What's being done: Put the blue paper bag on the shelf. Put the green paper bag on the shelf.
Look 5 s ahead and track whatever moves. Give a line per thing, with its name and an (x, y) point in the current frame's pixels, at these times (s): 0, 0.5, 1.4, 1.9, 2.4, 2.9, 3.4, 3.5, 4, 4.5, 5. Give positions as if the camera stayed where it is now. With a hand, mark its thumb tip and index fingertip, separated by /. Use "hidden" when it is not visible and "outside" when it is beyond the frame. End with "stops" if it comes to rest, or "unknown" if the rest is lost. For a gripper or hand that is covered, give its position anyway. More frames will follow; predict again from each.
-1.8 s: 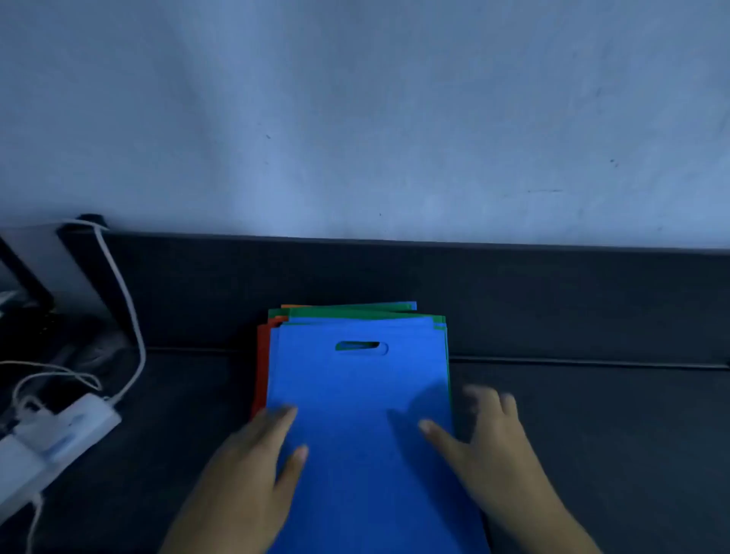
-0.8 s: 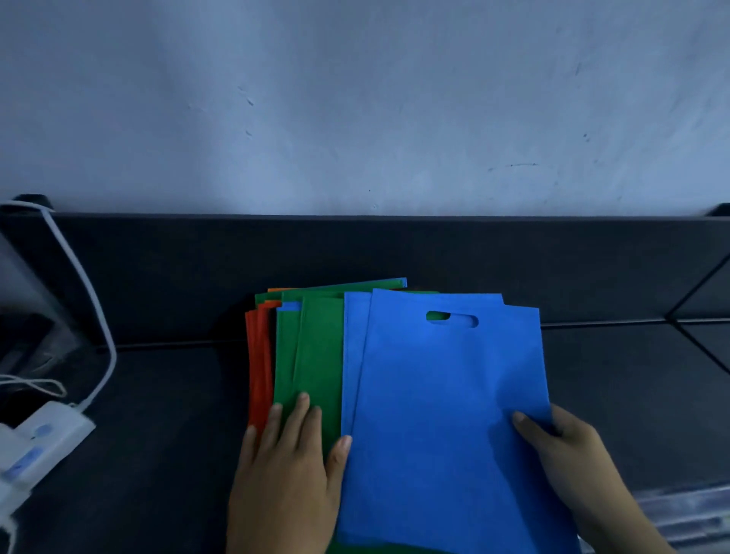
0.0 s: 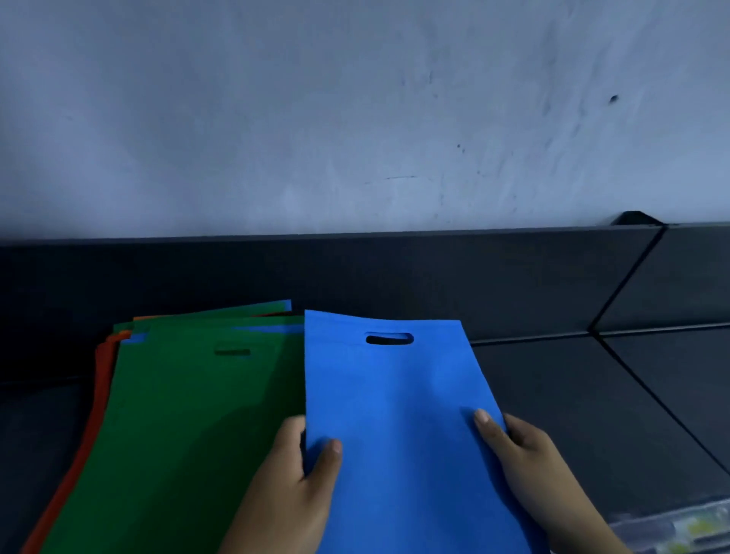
blue bags with cut-out handles: (405, 440) (475, 422) (486, 417) stops
green bags with cut-out handles: (194, 440) (194, 440) (235, 465) (289, 457) (296, 479) (382, 480) (591, 432) (603, 424) (573, 417) (578, 408) (578, 408)
left hand: (338, 435)/(333, 430) (434, 446)/(386, 428) (155, 476)/(122, 464) (169, 494)/(157, 448) (171, 496)/(169, 445) (289, 469)/(266, 404) (544, 434)/(512, 378) (552, 419)/(519, 371) (528, 421)/(500, 391) (485, 413)/(468, 392) (238, 454)/(226, 416)
right hand: (476, 413)/(464, 441) (520, 418)/(514, 413) (322, 447)/(326, 455) (330, 433)/(329, 446) (342, 459)/(339, 439) (455, 445)/(443, 422) (657, 409)/(631, 370) (667, 396)/(640, 359) (628, 400)/(614, 373) (582, 390)/(571, 369) (379, 414)/(380, 425)

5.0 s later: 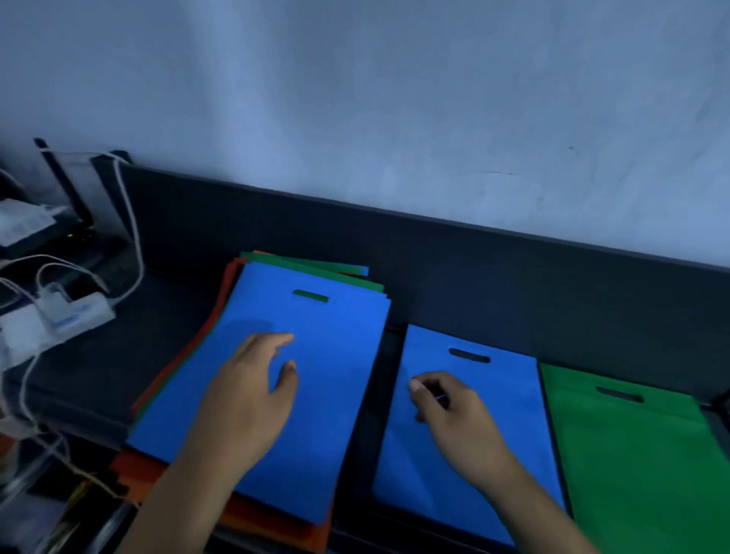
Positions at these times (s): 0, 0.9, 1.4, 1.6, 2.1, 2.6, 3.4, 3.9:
blue bags with cut-out handles: (279, 383) (355, 393) (355, 396) (378, 391) (515, 437) (478, 435) (494, 428) (494, 428)
green bags with cut-out handles: hidden (261, 348) (261, 348) (261, 348) (261, 348) (261, 348) (261, 348) (342, 371)
left hand: (290, 360)/(291, 332) (234, 366)/(232, 342) (261, 360)/(267, 334) (290, 361)/(276, 332) (464, 424)/(481, 405) (432, 439)/(432, 411) (267, 362)/(230, 363) (268, 367)/(247, 343)
right hand: (412, 382)/(410, 393) (389, 383)/(387, 384) (391, 383)/(394, 371) (425, 386)/(426, 372) (614, 433)/(603, 421) (571, 462)/(554, 430) (394, 390)/(389, 407) (381, 380)/(377, 379)

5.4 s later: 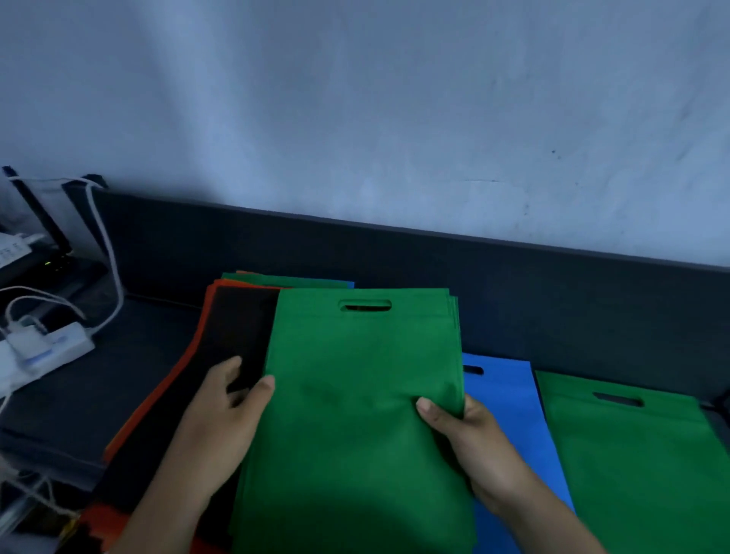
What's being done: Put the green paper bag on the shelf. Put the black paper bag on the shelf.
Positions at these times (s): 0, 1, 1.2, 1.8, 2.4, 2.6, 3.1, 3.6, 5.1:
green bags with cut-out handles: (359, 417) (661, 499) (643, 482) stops
black bags with cut-out handles: (217, 371) (217, 371) (217, 371) (217, 371) (358, 406) (360, 430) (353, 423) (351, 423) (376, 430)
left hand: (271, 372)/(244, 349) (581, 447)/(551, 420) (540, 435)/(525, 404) (245, 408)/(232, 385) (215, 396)/(207, 367) (252, 408)/(248, 372) (226, 403)/(211, 377) (216, 419)/(215, 383) (239, 377)/(236, 355)
right hand: (422, 405)/(410, 394) outside (715, 467)/(721, 445) (361, 408)/(360, 414) (378, 414)/(375, 415) (377, 436)/(372, 434) (364, 417)/(363, 423) (370, 417)/(371, 418) (422, 420)/(413, 410)

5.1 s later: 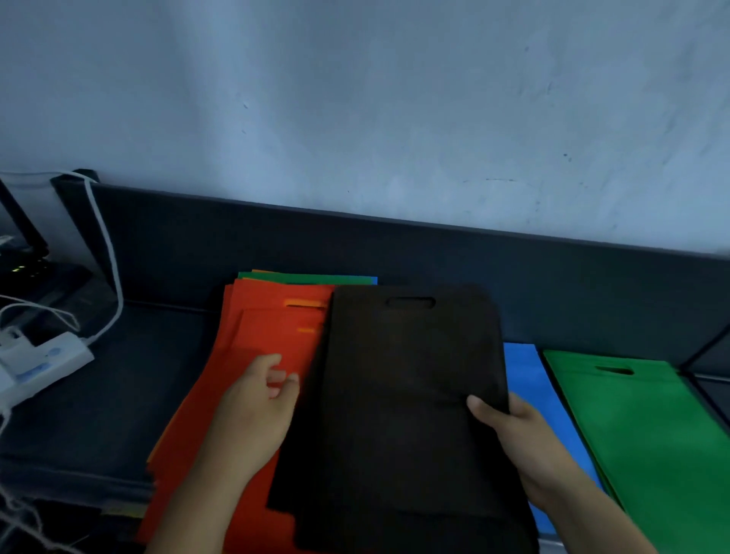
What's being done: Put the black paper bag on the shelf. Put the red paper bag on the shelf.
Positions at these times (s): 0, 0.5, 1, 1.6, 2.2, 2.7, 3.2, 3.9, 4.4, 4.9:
black bags with cut-out handles: (411, 417) (442, 419) (476, 408) (616, 435) outside outside outside outside stops
left hand: (293, 371)/(281, 351) (348, 357)/(372, 353) (381, 370)/(395, 345) (542, 385)/(542, 353) outside outside outside outside outside (310, 452)/(252, 423)
right hand: (470, 399)/(457, 391) (510, 402)/(492, 396) (551, 414)/(530, 400) (664, 464)/(668, 423) outside outside outside outside (577, 504)/(568, 507) (418, 402)/(411, 406)

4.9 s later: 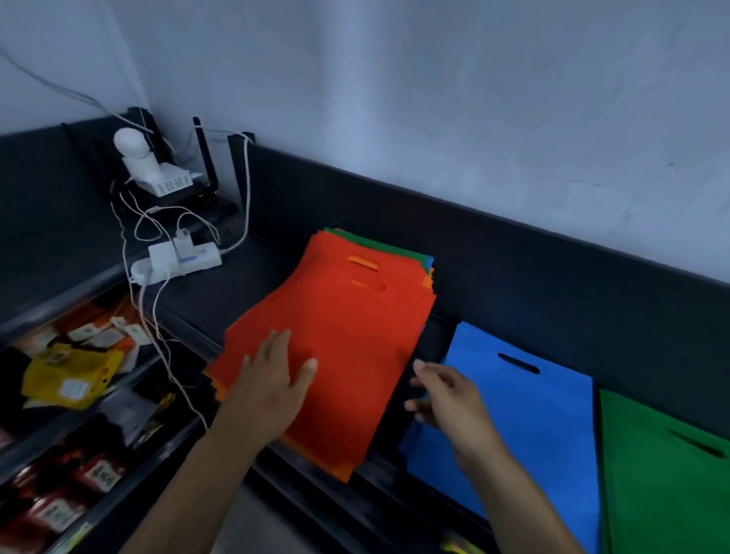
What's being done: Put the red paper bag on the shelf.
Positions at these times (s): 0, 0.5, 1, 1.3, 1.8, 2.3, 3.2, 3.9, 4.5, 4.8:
red bags with cut-out handles: (325, 354) (379, 346) (372, 355) (367, 351) (389, 364) (403, 384) outside outside outside outside
left hand: (315, 355)/(287, 324) (303, 322)/(298, 298) (313, 310)/(315, 288) (309, 310)/(313, 291) (318, 290)/(317, 282) (360, 324)/(376, 300) outside outside outside outside
right hand: (418, 363)/(415, 367) (424, 344)/(424, 346) (418, 356)/(419, 355) (420, 356)/(422, 354) (442, 360)/(441, 353) (473, 434)/(486, 412) outside unknown

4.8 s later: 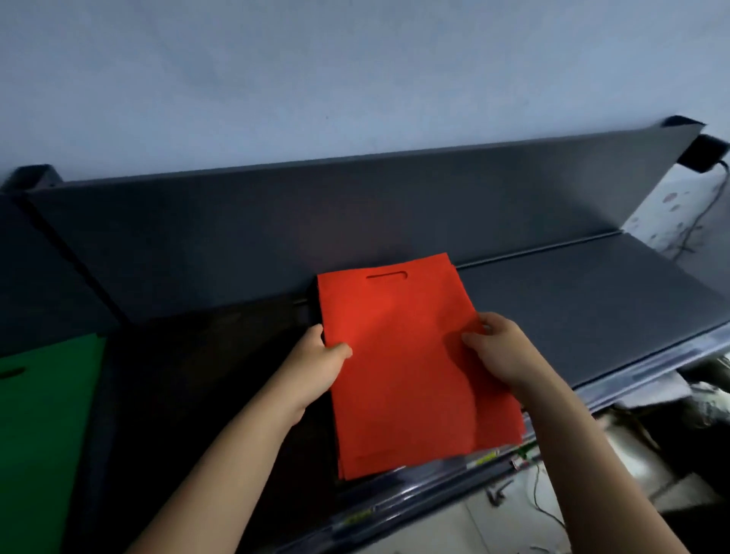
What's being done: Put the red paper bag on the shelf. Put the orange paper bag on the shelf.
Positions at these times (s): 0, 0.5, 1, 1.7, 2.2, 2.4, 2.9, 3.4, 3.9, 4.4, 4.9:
left hand: (350, 348)/(354, 339) (363, 331)/(329, 306) (235, 367)/(208, 332) unknown
right hand: (467, 341)/(460, 337) (447, 320)/(452, 329) (341, 317)/(336, 308) outside outside outside outside outside outside outside outside

